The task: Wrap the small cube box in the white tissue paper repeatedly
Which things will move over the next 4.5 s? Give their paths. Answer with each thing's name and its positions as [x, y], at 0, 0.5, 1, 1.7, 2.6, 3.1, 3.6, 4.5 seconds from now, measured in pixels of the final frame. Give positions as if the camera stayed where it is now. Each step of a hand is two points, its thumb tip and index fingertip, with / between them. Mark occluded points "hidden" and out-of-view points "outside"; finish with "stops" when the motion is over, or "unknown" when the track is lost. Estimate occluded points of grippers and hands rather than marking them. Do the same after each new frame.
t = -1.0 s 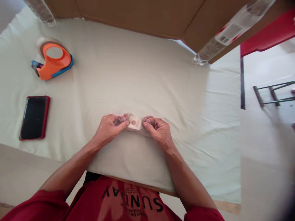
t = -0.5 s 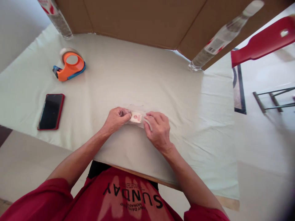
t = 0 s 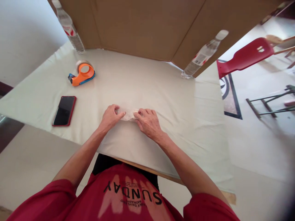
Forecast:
small white cube box with red print: [130, 115] [134, 115] [138, 116] [140, 115] hidden hidden hidden hidden
white tissue paper: [129, 110] [137, 104] [145, 110] [146, 108] [143, 108] [141, 107] stops
left hand: [124, 112]/[119, 109] [125, 112]/[122, 114] [133, 118]/[133, 120] [134, 117]/[135, 116] [134, 117]/[136, 117] [134, 116]/[137, 118] [134, 116]/[137, 111] [139, 117]/[136, 115]
right hand: [138, 119]/[135, 115] [136, 119]/[134, 115] [147, 120]/[144, 113] [150, 117]/[153, 120] [150, 116]/[152, 120] [144, 111]/[145, 114] [139, 116]/[135, 115] [143, 112]/[136, 113]

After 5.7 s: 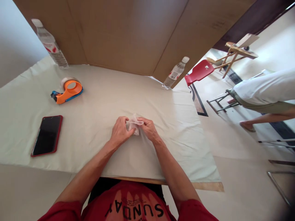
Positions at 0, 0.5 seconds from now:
left hand: [132, 128]/[130, 119] [132, 129]/[131, 126]
right hand: [136, 122]/[132, 122] [135, 136]/[131, 126]

